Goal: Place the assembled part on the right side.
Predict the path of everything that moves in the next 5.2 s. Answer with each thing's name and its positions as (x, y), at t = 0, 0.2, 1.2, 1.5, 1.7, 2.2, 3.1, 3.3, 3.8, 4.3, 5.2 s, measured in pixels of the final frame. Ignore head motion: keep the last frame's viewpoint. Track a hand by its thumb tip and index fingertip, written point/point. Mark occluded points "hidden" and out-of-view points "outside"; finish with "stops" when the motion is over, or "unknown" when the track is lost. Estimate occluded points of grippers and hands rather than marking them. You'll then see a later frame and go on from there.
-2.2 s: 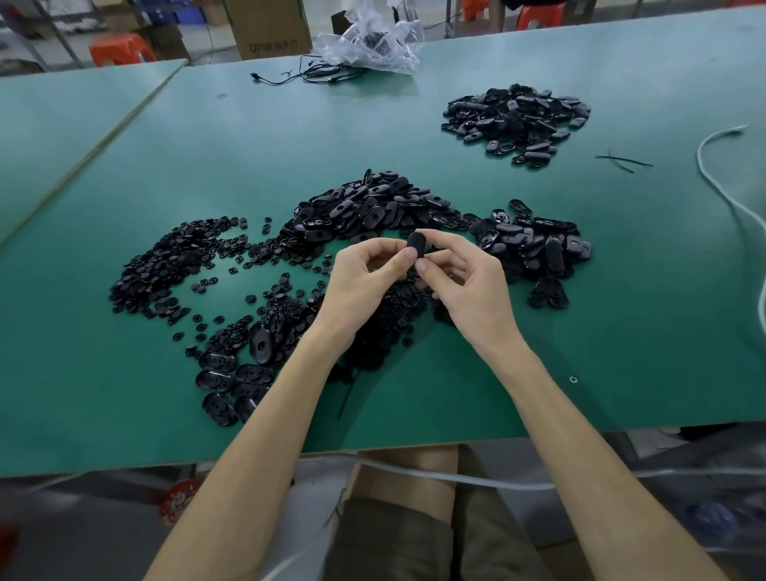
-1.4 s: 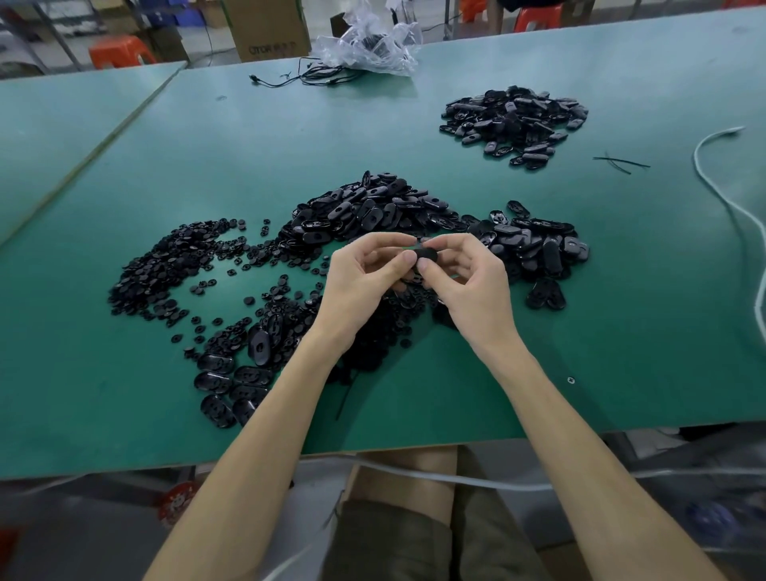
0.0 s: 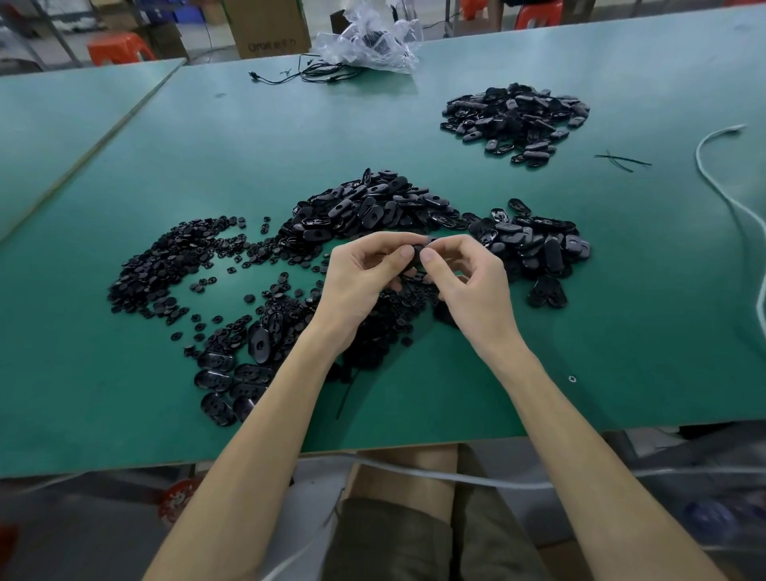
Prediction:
black oval plastic shell: hidden hidden hidden hidden hidden hidden (396, 259) (396, 262) (391, 246) (417, 246) (428, 255)
left hand: (407, 253)/(417, 244) (414, 258)/(417, 246) (416, 267)/(419, 253) (409, 269)/(413, 258) (404, 273)/(412, 261) (411, 269)/(413, 252) (386, 264)/(385, 238) (399, 267)/(403, 252) (380, 231)/(390, 236) (402, 247)/(414, 241) (388, 264)/(380, 266)
right hand: (425, 252)/(424, 252) (429, 256)/(427, 250) (431, 254)/(430, 252) (425, 261)/(425, 257) (422, 264)/(423, 262) (428, 260)/(421, 246) (483, 255)/(511, 214) (490, 257)/(511, 217) (426, 252)/(419, 243) (435, 248)/(431, 245) (434, 257)/(439, 245)

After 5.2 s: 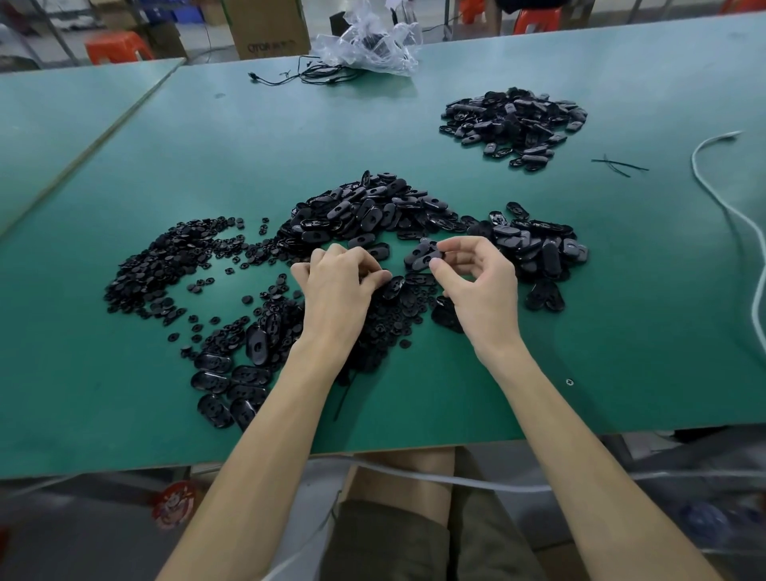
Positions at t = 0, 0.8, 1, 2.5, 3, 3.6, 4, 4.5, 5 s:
tiny black button insert: hidden (397, 247) (398, 249) (413, 262) (413, 263) hidden hidden hidden hidden
left hand: (388, 267)/(380, 269) (391, 248)/(393, 250) (395, 247)/(393, 252) (411, 266)/(410, 261) (409, 268)/(410, 264) (416, 264)/(408, 258) (421, 266)/(412, 260) (418, 270)/(426, 255) (416, 273)/(424, 258)
right hand: (434, 261)/(440, 249) (427, 264)/(429, 248) (426, 264)/(426, 248) (420, 280)/(418, 248) (423, 279)/(414, 248) (426, 260)/(417, 243) (425, 249)/(423, 251) (430, 253)/(435, 250) (429, 256)/(432, 251)

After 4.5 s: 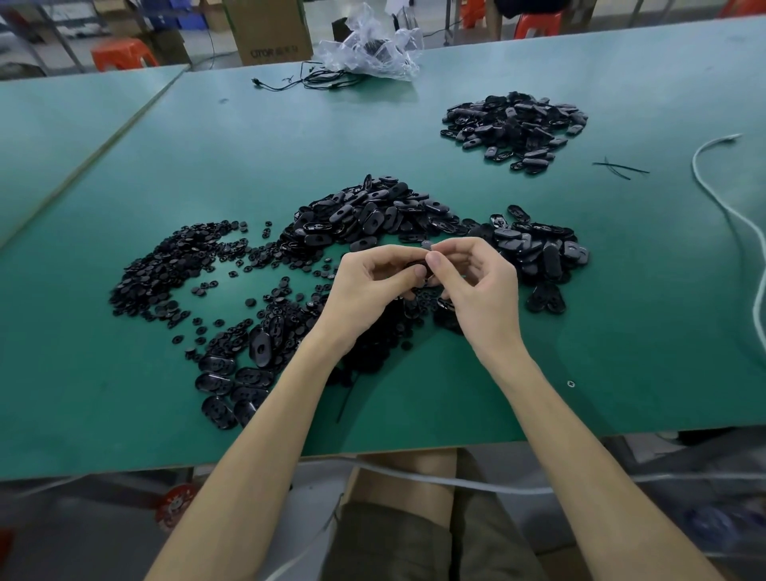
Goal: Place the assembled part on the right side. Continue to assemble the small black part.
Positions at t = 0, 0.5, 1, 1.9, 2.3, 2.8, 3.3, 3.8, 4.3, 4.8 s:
black oval plastic shell: (395, 288) (395, 288) (395, 288) (395, 288) (395, 288) (395, 288) (395, 288) (395, 288) (409, 288) (419, 264)
left hand: (420, 272)/(428, 258) (418, 275)/(426, 260) (420, 269)/(424, 258) (420, 272)/(419, 263) (413, 274)/(414, 264) (415, 272)/(414, 262) (395, 254)/(400, 240) (393, 265)/(394, 261) (402, 268)/(396, 275) (394, 270)/(384, 272)
right hand: (431, 255)/(436, 252) (431, 258)/(434, 253) (426, 264)/(430, 250) (427, 266)/(430, 262) (427, 267)/(423, 259) (429, 268)/(424, 258) (442, 264)/(431, 239) (479, 262)/(506, 217) (403, 300)/(400, 276) (430, 268)/(422, 259)

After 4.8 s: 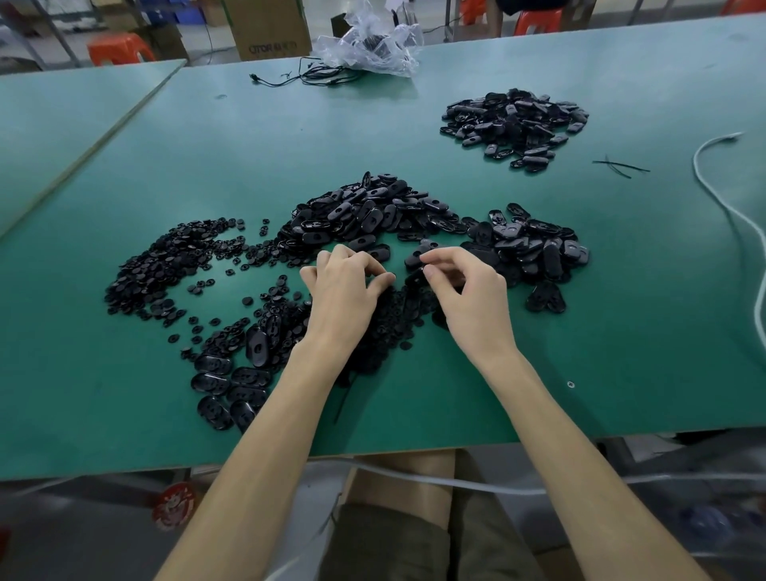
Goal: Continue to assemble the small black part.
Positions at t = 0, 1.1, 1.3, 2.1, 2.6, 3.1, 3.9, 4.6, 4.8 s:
black oval plastic shell: (418, 265) (422, 278) (423, 277) (424, 272) (426, 269) (435, 264) (423, 260) stops
tiny black button insert: hidden hidden (390, 263) (411, 256) (414, 259) hidden hidden hidden hidden
left hand: (392, 270)/(382, 272) (387, 268)/(381, 274) (381, 260)/(381, 265) (407, 262)/(403, 257) (411, 265)/(403, 252) (416, 271)/(410, 264) (415, 271)/(402, 260) (412, 268)/(395, 260) (409, 263)/(399, 253)
right hand: (429, 268)/(421, 259) (439, 263)/(431, 258) (439, 261)/(432, 257) (441, 258)/(436, 254) (443, 260)/(437, 252) (455, 254)/(450, 247) (431, 265)/(439, 253) (426, 271)/(429, 256) (427, 267)/(431, 251)

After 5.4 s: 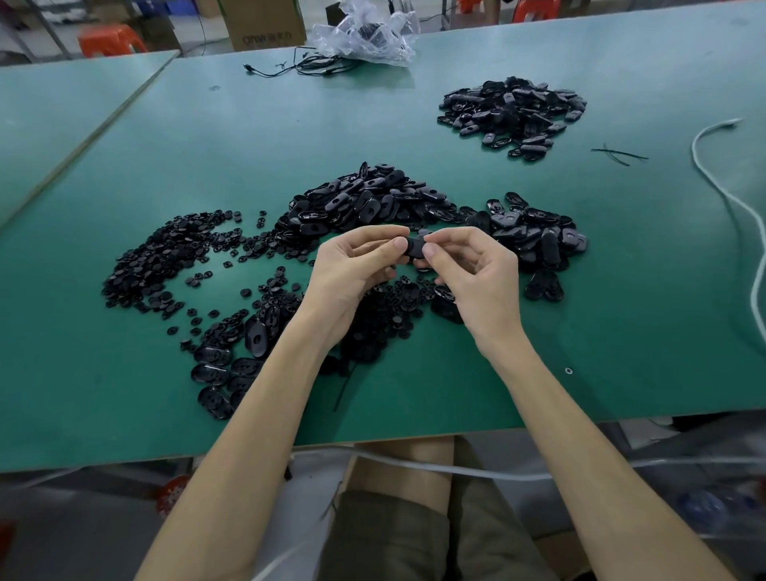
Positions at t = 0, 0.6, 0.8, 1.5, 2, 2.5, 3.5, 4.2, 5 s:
left hand: (403, 247)/(405, 236) (406, 250)/(409, 242) (406, 251)/(409, 245) (405, 251)/(411, 238) (405, 245)/(407, 235) (408, 248)/(416, 235) (415, 264)/(423, 253) (413, 262)/(419, 245) (369, 248)/(383, 232)
right hand: (428, 249)/(430, 243) (428, 249)/(431, 242) (427, 250)/(429, 244) (426, 251)/(430, 244) (420, 256)/(427, 249) (427, 242)/(432, 238) (430, 254)/(433, 250) (433, 252)/(429, 245) (479, 246)/(483, 209)

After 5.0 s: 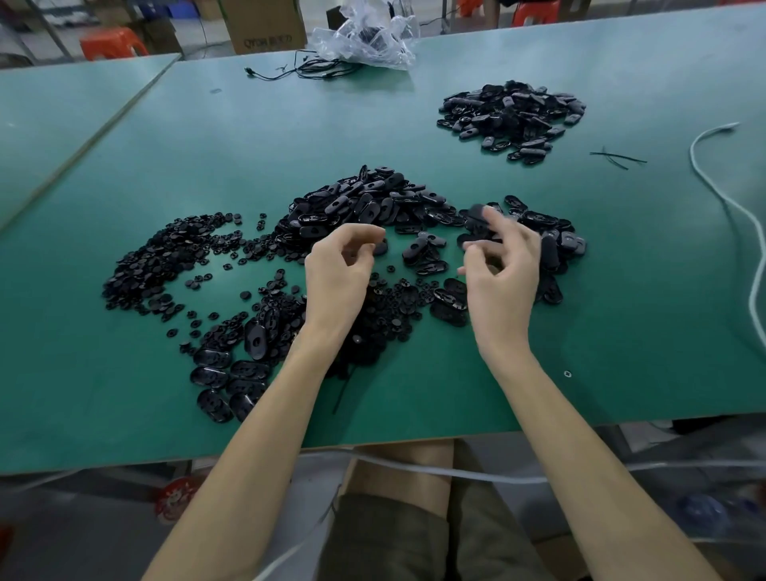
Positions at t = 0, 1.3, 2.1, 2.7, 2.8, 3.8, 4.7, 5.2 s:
tiny black button insert: hidden hidden hidden hidden (399, 277) (400, 248) (408, 255) (411, 257)
left hand: (366, 249)/(379, 233) (389, 248)/(400, 245) (393, 260)/(396, 256) (397, 269)/(391, 271) (396, 269)/(387, 270) (393, 255)/(396, 246) (406, 264)/(401, 254) (410, 265)/(404, 257)
right hand: (475, 248)/(479, 211) (438, 256)/(432, 239) (443, 252)/(436, 247) (430, 256)/(429, 250) (427, 260)/(430, 247) (424, 269)/(425, 249) (421, 273)/(417, 249) (420, 273)/(416, 251)

